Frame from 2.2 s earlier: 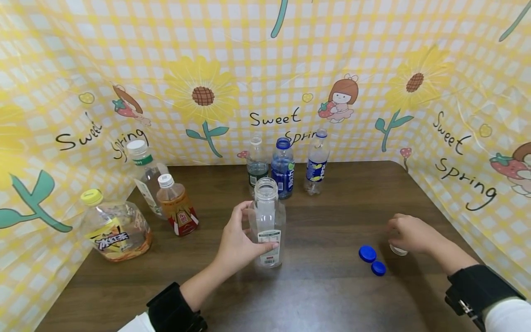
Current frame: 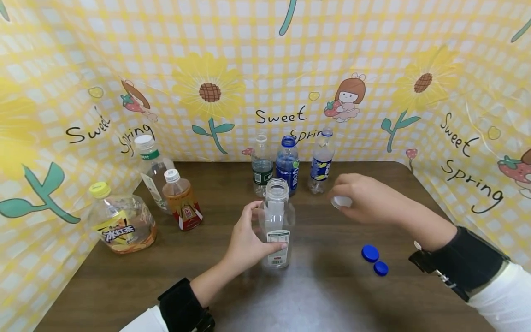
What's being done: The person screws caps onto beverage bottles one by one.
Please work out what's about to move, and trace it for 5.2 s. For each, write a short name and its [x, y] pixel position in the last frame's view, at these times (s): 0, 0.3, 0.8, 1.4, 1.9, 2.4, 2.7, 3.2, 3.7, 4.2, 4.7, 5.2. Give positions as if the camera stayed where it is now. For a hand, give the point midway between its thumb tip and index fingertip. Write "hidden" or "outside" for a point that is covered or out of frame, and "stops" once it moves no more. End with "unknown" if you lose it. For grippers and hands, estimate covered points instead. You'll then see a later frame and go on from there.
clear square bottle with white label: [278, 227] [278, 226] [279, 226] [281, 227] [281, 230] [286, 232] stops
plain white cap: [342, 201] [305, 180] [279, 179] [281, 184] [283, 186] [286, 188] [289, 187] [287, 186] [289, 190] [293, 191] [290, 190] [289, 193]
left hand: [266, 222] [267, 221] [268, 222] [269, 223] [272, 225] [274, 226] stops
right hand: [325, 203] [291, 184] [268, 184] [268, 189] [271, 191] [267, 188] [276, 192] [271, 189] [278, 196] [281, 194] [276, 194] [276, 194]

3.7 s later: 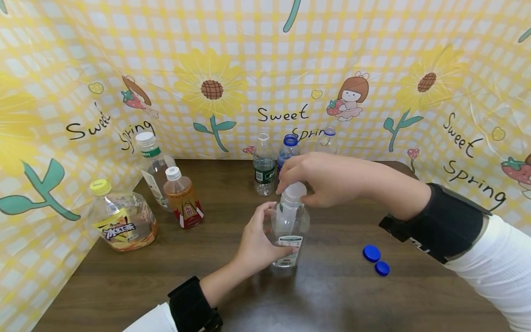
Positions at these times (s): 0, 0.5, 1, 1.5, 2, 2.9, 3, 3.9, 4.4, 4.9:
clear square bottle with white label: [290, 230] [291, 231] [291, 230] [291, 232] [290, 230] [285, 229] [284, 229] [266, 228] [232, 225] [199, 225]
plain white cap: [295, 191] [298, 191] [295, 190] [293, 193] [293, 192] [286, 189] [286, 190] [263, 190] [220, 187] [182, 188]
left hand: [278, 225] [281, 227] [280, 226] [281, 226] [279, 225] [274, 224] [273, 224] [255, 223] [221, 221] [189, 222]
right hand: [282, 195] [285, 194] [280, 194] [280, 194] [279, 192] [307, 211] [309, 216] [320, 241] stops

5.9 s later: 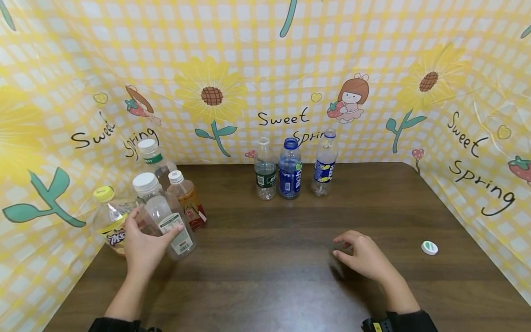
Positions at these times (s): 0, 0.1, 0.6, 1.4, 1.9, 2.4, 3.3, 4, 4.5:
clear square bottle with white label: [165, 219] [164, 216] [165, 207] stops
plain white cap: [145, 183] [144, 180] [145, 171] stops
water bottle with dark green label: [265, 169] [265, 169] [265, 169] [265, 169] [265, 169] [266, 169] [266, 170] [263, 175] [265, 182]
left hand: [154, 215] [154, 212] [154, 203] [141, 201] [233, 176] [255, 158] [258, 159] [256, 162] [258, 170]

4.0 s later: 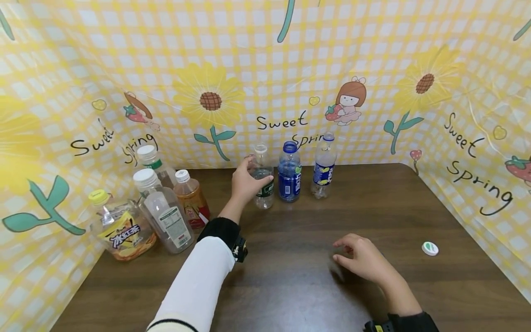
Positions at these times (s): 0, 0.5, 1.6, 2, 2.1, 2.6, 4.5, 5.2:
water bottle with dark green label: [263, 178] [265, 186] [279, 222] [279, 230] [279, 232] [279, 234] [280, 234] [285, 233]
white cap with green logo: [431, 248] [431, 248] [431, 248] [431, 248] [431, 248] hidden hidden [380, 236]
left hand: [255, 166] [258, 174] [272, 212] [272, 220] [272, 222] [273, 224] [273, 224] [278, 225]

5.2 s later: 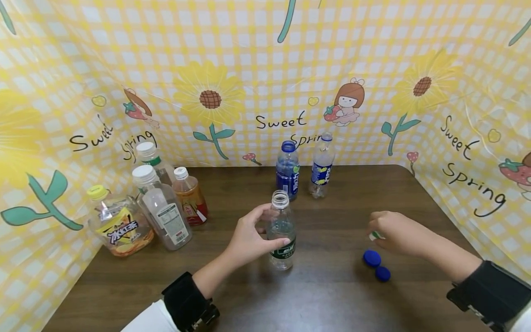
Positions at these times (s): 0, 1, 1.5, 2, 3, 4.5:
water bottle with dark green label: [282, 231] [290, 237] [292, 238] [295, 240] [296, 245] [291, 239]
white cap with green logo: [375, 235] [299, 195] [297, 200] [299, 199] [303, 207] [299, 202]
left hand: [275, 223] [285, 226] [288, 226] [291, 229] [292, 232] [286, 225]
right hand: [360, 239] [286, 200] [283, 203] [283, 203] [291, 210] [291, 208]

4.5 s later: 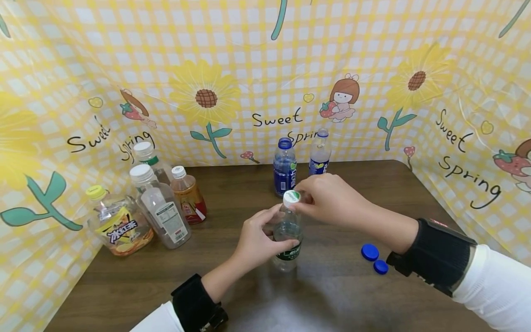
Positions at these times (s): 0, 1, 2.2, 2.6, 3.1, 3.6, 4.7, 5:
water bottle with dark green label: [288, 234] [280, 230] [234, 215] [205, 204] [195, 198] stops
white cap with green logo: [292, 197] [281, 195] [225, 183] [197, 174] [184, 167] [179, 165] stops
left hand: [283, 221] [274, 218] [224, 205] [195, 194] [184, 190] [179, 188] [261, 181] [271, 168]
right hand: [287, 204] [316, 220] [322, 233] [324, 232] [327, 232] [327, 233] [321, 233] [318, 230]

